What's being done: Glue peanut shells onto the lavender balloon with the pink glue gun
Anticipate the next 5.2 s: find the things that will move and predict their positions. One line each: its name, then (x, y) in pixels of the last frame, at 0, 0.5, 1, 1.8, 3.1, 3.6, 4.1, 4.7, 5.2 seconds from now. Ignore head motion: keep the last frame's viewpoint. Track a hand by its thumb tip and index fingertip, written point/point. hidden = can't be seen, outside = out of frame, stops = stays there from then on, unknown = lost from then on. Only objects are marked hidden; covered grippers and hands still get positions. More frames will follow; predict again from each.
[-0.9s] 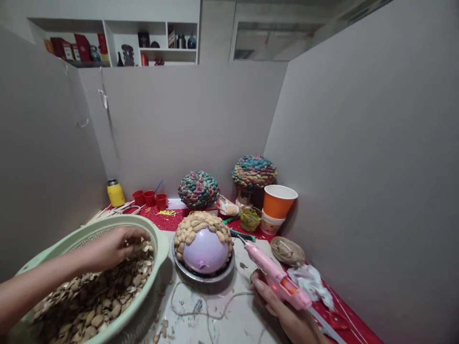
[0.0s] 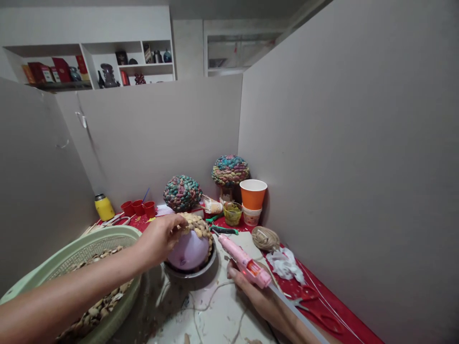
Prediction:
pink glue gun: (245, 262) (245, 263) (248, 261) (249, 289) (248, 266) (245, 276) (246, 300) (236, 305) (236, 309)
peanut shell: (183, 229) (185, 229) (184, 225) (222, 303) (213, 312) (200, 300) (189, 280) (188, 272) (188, 272)
left hand: (179, 233)/(187, 234) (181, 232)/(186, 236) (179, 234)/(187, 225) (224, 301)/(215, 299) (217, 322)/(214, 300) (201, 303)/(202, 290) (188, 282)/(190, 269) (188, 278)/(185, 264) (188, 277)/(185, 264)
right hand: (230, 267)/(234, 277) (230, 269)/(234, 278) (233, 267)/(232, 274) (225, 300)/(220, 293) (230, 267)/(233, 277) (229, 281)/(229, 288) (229, 319)/(230, 312) stops

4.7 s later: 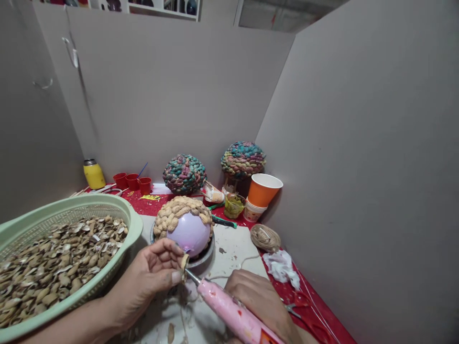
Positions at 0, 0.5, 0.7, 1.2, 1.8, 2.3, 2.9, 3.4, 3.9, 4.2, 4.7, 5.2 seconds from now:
peanut shell: (184, 267) (183, 265) (183, 265) (183, 266) (184, 268) (185, 269) (183, 265) (183, 263) (181, 262) (181, 260) (180, 257) (179, 256)
left hand: (184, 275)/(180, 255) (183, 273)/(180, 254) (183, 275)/(180, 255) (183, 275)/(180, 256) (184, 276)/(180, 258) (184, 276)/(180, 258) (183, 271)/(179, 253) (183, 270)/(178, 252) (182, 265)/(177, 249) (182, 264)/(177, 247) (180, 261)/(176, 244) (179, 260)/(175, 244)
right hand: outside/(230, 319) (231, 339)/(229, 320) (232, 338)/(233, 323) (221, 324)/(233, 323) (219, 317)/(229, 313) (223, 315)/(234, 315) (224, 312)/(229, 310) (224, 315)/(235, 319) (221, 315)/(235, 317) (222, 314)/(233, 317) (219, 317)/(235, 319) (210, 321)/(231, 316)

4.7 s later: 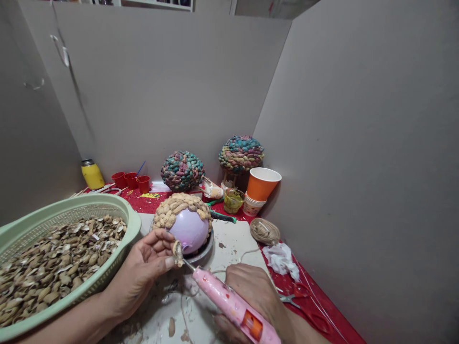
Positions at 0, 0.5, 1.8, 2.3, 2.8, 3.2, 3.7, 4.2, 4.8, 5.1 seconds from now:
pink glue gun: (234, 308) (232, 309) (231, 314) (231, 314) (231, 314) (231, 313) (232, 313) (231, 315) (239, 246) (236, 253)
peanut shell: (177, 253) (176, 252) (178, 253) (178, 253) (179, 254) (181, 257) (182, 262) (179, 255) (160, 256) (137, 261)
left hand: (177, 256)/(173, 240) (177, 255)/(172, 240) (179, 257)/(174, 240) (179, 256)/(174, 240) (179, 256)/(175, 241) (180, 261)/(177, 246) (182, 264)/(179, 248) (180, 257)/(174, 241) (159, 266)/(147, 246) (134, 276)/(125, 258)
right hand: (217, 310)/(233, 311) (209, 314)/(230, 309) (206, 318)/(231, 313) (208, 320)/(230, 314) (210, 317)/(231, 315) (207, 319)/(231, 313) (211, 316)/(232, 312) (208, 317)/(232, 313) (243, 254)/(249, 253) (245, 262)/(246, 248)

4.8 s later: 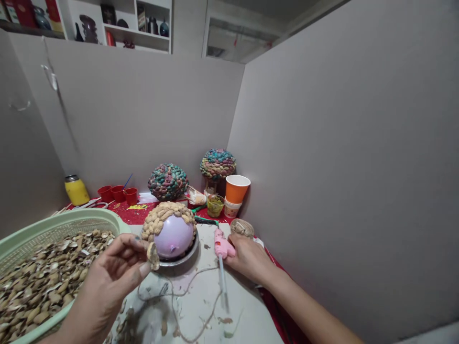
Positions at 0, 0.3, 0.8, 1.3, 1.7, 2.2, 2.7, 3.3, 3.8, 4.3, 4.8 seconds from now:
pink glue gun: (222, 246) (219, 251) (219, 260) stops
peanut shell: (153, 256) (134, 262) (163, 222) (171, 219) (174, 219) (175, 221) (176, 221) (169, 229) stops
left hand: (153, 261)/(142, 249) (134, 270)/(124, 259) (167, 226)/(163, 225) (164, 226)/(171, 227) (165, 226)/(174, 228) (172, 228)/(181, 232) (174, 224)/(178, 229) (164, 203)/(165, 198) (169, 207)/(172, 201) (169, 208)/(173, 202) (169, 209)/(174, 205)
right hand: (225, 252)/(230, 251) (227, 258)/(228, 247) (180, 206)/(176, 196) (178, 210)/(176, 202) (178, 211)/(176, 202) (180, 211)/(177, 203) (180, 211)/(177, 202) (180, 213)/(176, 203) (181, 225)/(178, 221) (175, 231)/(170, 231) (172, 231)/(173, 233)

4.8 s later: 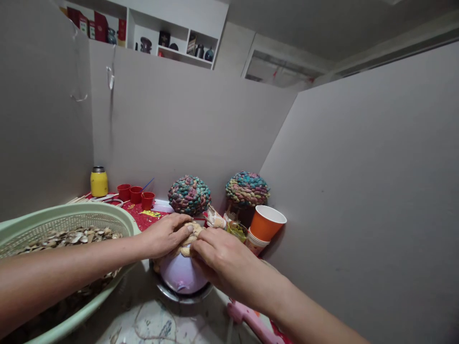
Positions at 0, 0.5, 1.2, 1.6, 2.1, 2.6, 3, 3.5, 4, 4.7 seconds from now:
right hand: (193, 255)/(193, 258) (192, 251)/(190, 254) (195, 251)/(191, 253) (198, 250)/(196, 251) (194, 248)/(193, 251) (201, 253)/(196, 246) (198, 253)/(193, 252) (198, 258)/(192, 250) (193, 253)/(187, 254) (193, 252)/(189, 254)

